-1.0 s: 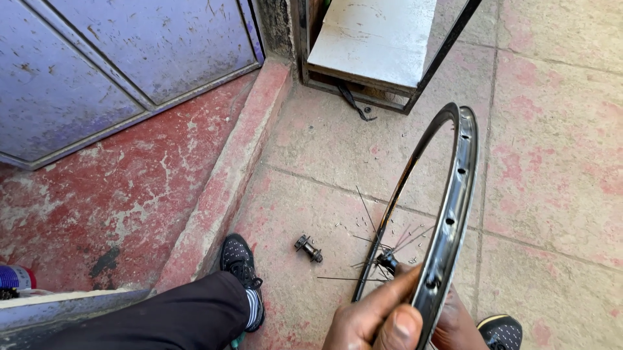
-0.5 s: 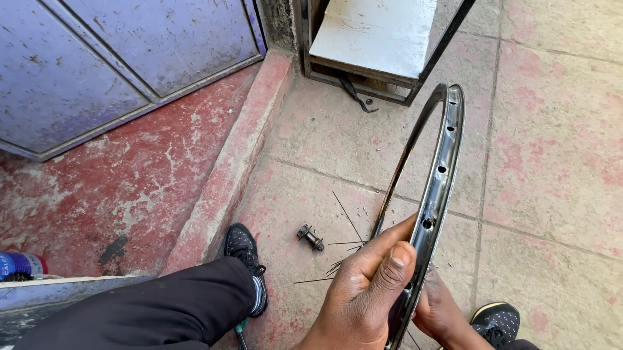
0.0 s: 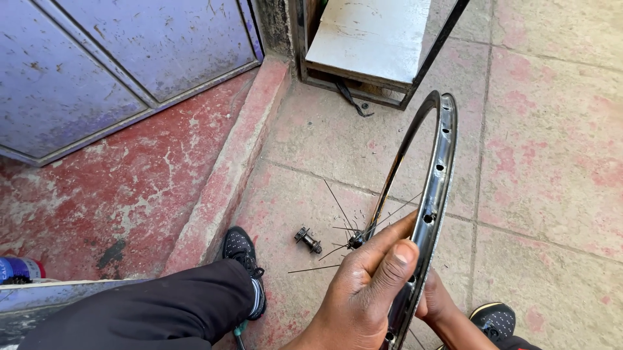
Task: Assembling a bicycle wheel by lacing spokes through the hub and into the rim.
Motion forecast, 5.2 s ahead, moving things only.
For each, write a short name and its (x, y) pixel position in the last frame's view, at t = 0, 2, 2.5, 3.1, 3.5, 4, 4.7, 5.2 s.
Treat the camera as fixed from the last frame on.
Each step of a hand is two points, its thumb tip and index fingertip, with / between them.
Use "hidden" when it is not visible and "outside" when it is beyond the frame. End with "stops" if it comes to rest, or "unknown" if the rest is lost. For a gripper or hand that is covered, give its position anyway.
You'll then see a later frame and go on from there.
black bicycle rim: (430, 209) (384, 237) (377, 223) (367, 227) (378, 244) (390, 243) (403, 246) (403, 244)
black hub with spokes: hidden hidden hidden hidden (331, 245) (336, 251) (342, 261) (345, 259)
yellow squeeze bottle with red cap: hidden outside outside outside outside (448, 309) (439, 291) (439, 291)
left hand: (407, 246)/(433, 205) (396, 224)/(386, 218) (389, 221)/(387, 204) (383, 214)/(371, 206) (397, 234)/(382, 226) (417, 260)/(383, 224) (430, 272)/(398, 234) (427, 269)/(399, 235)

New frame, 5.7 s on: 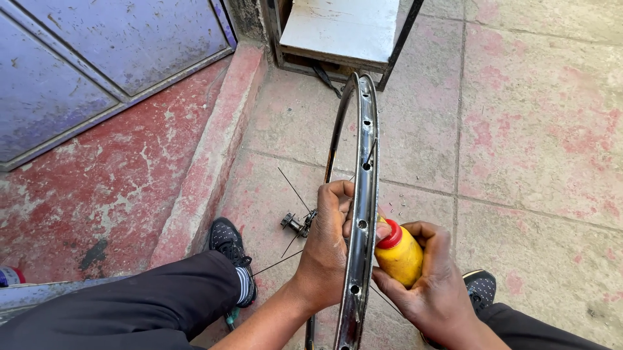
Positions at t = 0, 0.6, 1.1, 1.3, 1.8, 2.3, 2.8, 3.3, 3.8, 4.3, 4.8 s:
black bicycle rim: (363, 206) (373, 203) (381, 209) (380, 209) (381, 207) (380, 207) (384, 205) (391, 208) (390, 206) (395, 207) (405, 210)
black hub with spokes: (310, 223) (312, 224) (317, 222) (317, 221) (317, 222) (314, 223) (311, 224) (311, 226) (310, 227) (314, 228) (320, 231)
yellow squeeze bottle with red cap: (399, 253) (414, 221) (414, 230) (413, 229) (413, 226) (412, 221) (411, 222) (415, 225) (414, 224) (420, 228) (427, 241)
left hand: (388, 227)/(359, 197) (405, 239)/(378, 191) (411, 255)/(390, 203) (410, 253)/(387, 204) (409, 250)/(389, 202) (410, 247)/(387, 200) (412, 249)/(386, 200) (412, 251)/(386, 206) (410, 252)/(386, 204) (413, 254)/(390, 203) (422, 272)/(397, 217)
right hand: (376, 277)/(410, 233) (409, 251)/(415, 206) (411, 265)/(429, 195) (415, 263)/(429, 201) (411, 258)/(435, 205) (413, 252)/(439, 206) (420, 261)/(446, 225) (390, 342)/(396, 308) (376, 315)/(374, 297) (390, 342)/(390, 310) (426, 169)/(430, 148)

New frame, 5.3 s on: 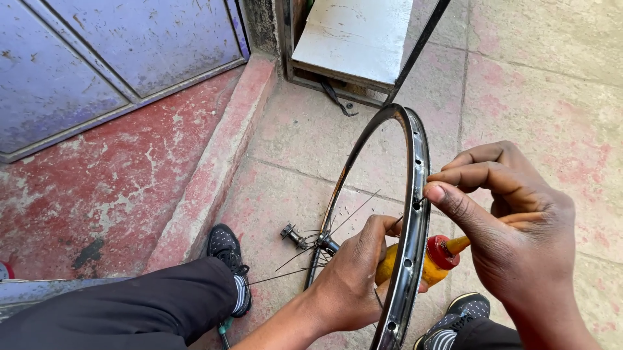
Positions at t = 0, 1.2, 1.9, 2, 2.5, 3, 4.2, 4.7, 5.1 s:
black bicycle rim: (413, 227) (411, 227) (410, 225) (412, 224) (410, 224) (400, 225) (364, 209) (349, 209) (332, 208)
yellow squeeze bottle with red cap: (432, 261) (434, 258) (431, 245) (436, 243) (436, 251) (435, 245) (361, 304) (361, 312) (361, 312)
left hand: (426, 292)/(405, 234) (427, 286)/(402, 232) (426, 279)/(404, 226) (417, 275)/(404, 226) (422, 276)/(403, 225) (421, 272)/(401, 223) (397, 238)/(375, 210) (388, 236)/(367, 199) (378, 234)/(361, 195)
right hand: (430, 189)/(436, 186) (464, 233)/(459, 207) (410, 346)/(392, 323) (395, 347)/(389, 330) (427, 347)/(432, 331) (422, 292)/(437, 182) (353, 315)/(354, 285) (387, 307)/(378, 278) (384, 218)/(368, 225)

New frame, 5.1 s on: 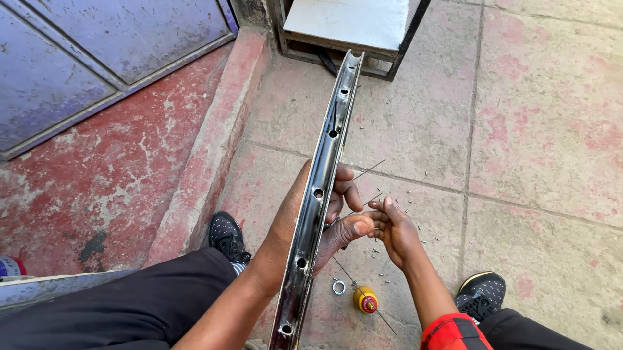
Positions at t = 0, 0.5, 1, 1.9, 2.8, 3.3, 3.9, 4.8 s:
black bicycle rim: (318, 196) (322, 188) (318, 183) (318, 186) (339, 212) (336, 210) (325, 202) (303, 191)
black hub with spokes: hidden hidden (337, 218) (334, 221) hidden hidden (349, 231) (353, 213)
left hand: (371, 224)/(351, 180) (372, 228)/(352, 182) (370, 225)/(349, 180) (370, 226)/(348, 180) (382, 215)/(357, 185) (381, 214)/(360, 174) (381, 206)/(359, 163) (369, 193)/(355, 157)
right hand: (388, 199)/(371, 207) (391, 194)/(381, 199) (394, 185)/(392, 188) (413, 177)/(411, 181) outside unknown

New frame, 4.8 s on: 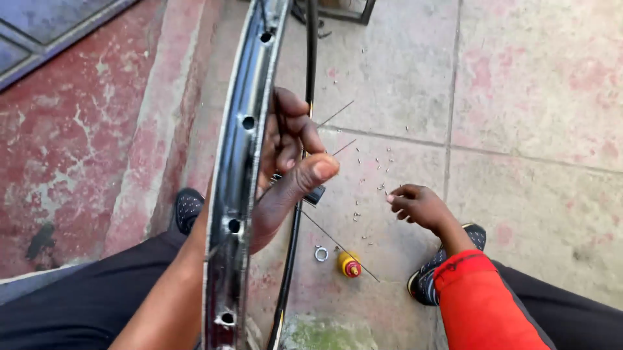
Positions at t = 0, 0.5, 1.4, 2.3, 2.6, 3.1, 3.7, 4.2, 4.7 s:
black bicycle rim: (239, 170) (276, 162) (285, 143) (289, 140) (291, 139) (318, 177) (345, 193) (340, 180) (341, 180)
black hub with spokes: (311, 193) hidden hidden hidden hidden hidden (243, 210) (247, 199) (243, 200)
small silver spoke nipple: hidden hidden hidden hidden hidden hidden (387, 324) (455, 285) (429, 215)
left hand: (329, 166)/(308, 117) (351, 179)/(321, 123) (351, 172)/(322, 121) (352, 171)/(322, 121) (352, 171)/(324, 123) (369, 188)/(329, 149) (377, 211)/(340, 166) (377, 197)/(339, 155) (376, 190)/(334, 150)
right hand: (389, 203)/(392, 205) (377, 251)/(376, 244) (376, 251)/(378, 249) (366, 242)/(370, 242) (364, 238)/(367, 239) (427, 143)/(429, 139) (395, 335)/(399, 323) (471, 300)/(452, 320) (450, 223)/(389, 215)

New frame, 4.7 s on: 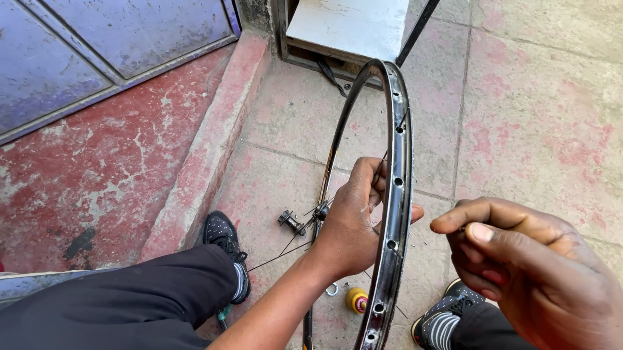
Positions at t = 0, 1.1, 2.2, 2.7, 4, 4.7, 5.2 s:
black bicycle rim: (396, 204) (408, 204) (417, 205) (419, 204) (428, 206) stops
black hub with spokes: (322, 211) (333, 209) (332, 212) (332, 213) (335, 215) stops
small silver spoke nipple: (461, 229) (466, 259) (434, 251) (432, 253) (440, 263) hidden hidden
left hand: (421, 213)/(394, 184) (430, 208)/(404, 180) (421, 207)/(407, 181) (414, 209)/(407, 182) (415, 216)/(414, 183) (420, 215)/(414, 186) (419, 220)/(418, 187)
right hand: (475, 235)/(433, 229) (470, 269)/(454, 249) (440, 253)/(441, 244) (439, 252)/(437, 243) (408, 260)/(452, 274) (408, 257)/(467, 292) (409, 261)/(482, 300)

